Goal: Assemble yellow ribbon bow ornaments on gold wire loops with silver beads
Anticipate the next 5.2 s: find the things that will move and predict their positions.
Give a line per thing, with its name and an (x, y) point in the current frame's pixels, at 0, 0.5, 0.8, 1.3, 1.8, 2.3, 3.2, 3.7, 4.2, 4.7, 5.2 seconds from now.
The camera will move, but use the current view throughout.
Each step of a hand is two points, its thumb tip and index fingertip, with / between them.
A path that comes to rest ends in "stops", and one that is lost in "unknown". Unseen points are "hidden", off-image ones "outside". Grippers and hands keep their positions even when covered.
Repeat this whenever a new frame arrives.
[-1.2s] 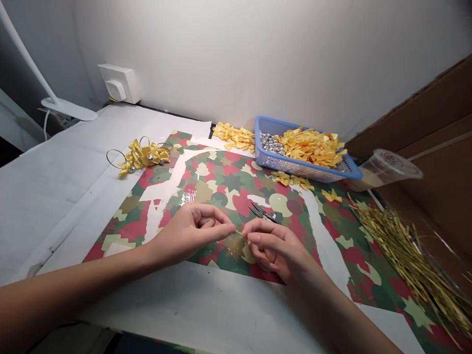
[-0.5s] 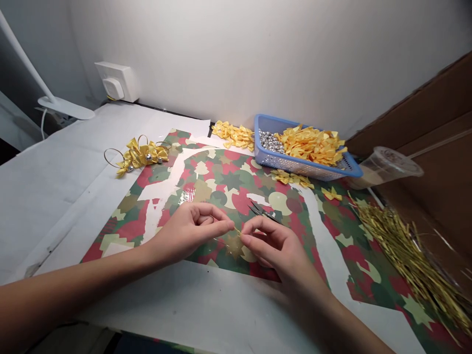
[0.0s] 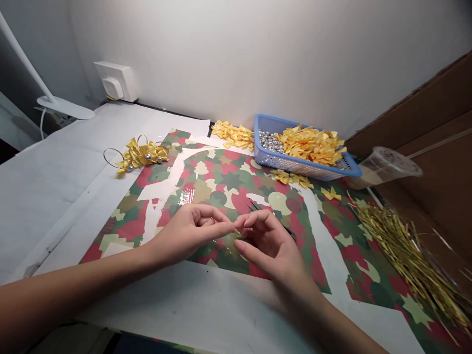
right hand: (237, 239)/(248, 231) (240, 235)/(252, 234) (239, 236)/(251, 235) (241, 235)/(252, 234) (240, 241)/(251, 237) (247, 237)/(259, 231) (243, 233)/(246, 227) (247, 235)/(242, 236) (243, 237)/(242, 245) stops

